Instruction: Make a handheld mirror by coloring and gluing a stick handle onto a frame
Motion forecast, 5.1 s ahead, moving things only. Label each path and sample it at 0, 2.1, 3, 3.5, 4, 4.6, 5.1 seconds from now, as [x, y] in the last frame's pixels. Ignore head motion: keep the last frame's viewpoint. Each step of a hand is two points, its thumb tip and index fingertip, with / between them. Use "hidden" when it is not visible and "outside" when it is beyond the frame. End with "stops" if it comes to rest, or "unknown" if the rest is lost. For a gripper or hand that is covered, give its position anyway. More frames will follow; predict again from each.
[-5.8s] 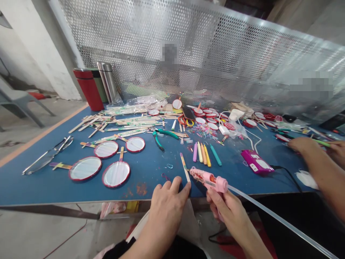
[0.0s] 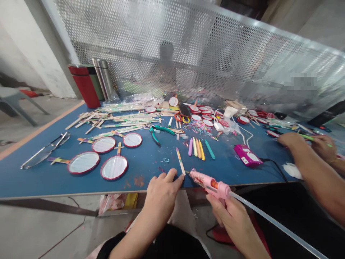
pink hot glue gun: [211, 185] hidden [205, 178] [206, 181] [208, 184] [209, 188] [209, 188]

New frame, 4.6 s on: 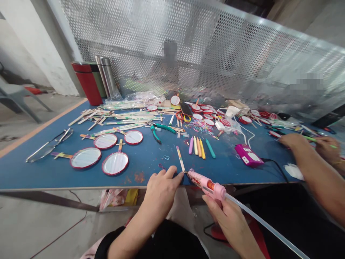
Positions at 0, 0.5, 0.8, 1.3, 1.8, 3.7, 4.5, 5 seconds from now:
pink hot glue gun: [208, 186] [208, 186] [208, 186] [213, 184] [211, 181] [204, 173] [206, 172] [228, 164]
right hand: [205, 192]/[203, 193] [205, 193]/[204, 194] [205, 193]/[203, 193] [208, 191]/[208, 202] [206, 187]/[204, 193] [200, 179]/[198, 184] [200, 179]/[199, 188] [221, 167]/[217, 174]

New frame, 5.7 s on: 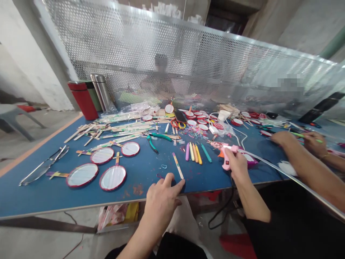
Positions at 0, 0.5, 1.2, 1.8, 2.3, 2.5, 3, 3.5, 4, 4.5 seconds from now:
pink hot glue gun: [226, 150] [227, 154] [217, 154] [215, 152] [214, 151] [212, 147] [216, 148] stops
left hand: [177, 202]/[183, 181] [177, 201]/[183, 181] [171, 190]/[178, 185] [172, 193]/[179, 184] [167, 189]/[177, 184] [164, 183]/[170, 185] [157, 175]/[154, 190] [160, 183]/[150, 198] stops
right hand: [225, 149]/[226, 153] [222, 153]/[225, 155] [217, 160]/[222, 154] [215, 158]/[217, 155] [217, 156]/[219, 156] [211, 155]/[211, 158] [197, 140]/[197, 144] [186, 148]/[190, 155] [195, 169]/[193, 175] [191, 172]/[186, 174]

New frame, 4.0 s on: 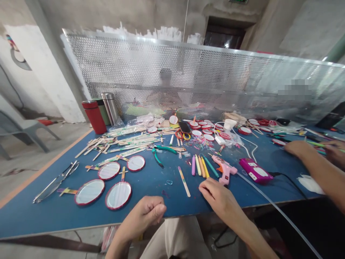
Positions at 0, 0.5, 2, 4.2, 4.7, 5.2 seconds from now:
red-rimmed round mirror with stick handle: [174, 119] [174, 119] [174, 119] [175, 116] [163, 179] [167, 201]
right hand: [202, 186]/[201, 192] [198, 189]/[193, 191] [195, 132]/[197, 129] [175, 115]/[177, 114] [172, 171]/[167, 173] [165, 178]/[167, 187]

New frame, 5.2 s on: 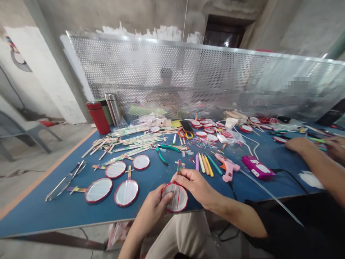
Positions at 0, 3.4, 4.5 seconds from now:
red-rimmed round mirror with stick handle: [175, 197] [167, 134] [167, 134]
red-rimmed round mirror without handle: hidden [178, 191] [185, 215]
left hand: [173, 191]/[172, 199] [174, 184]/[174, 189] [181, 204]/[177, 206]

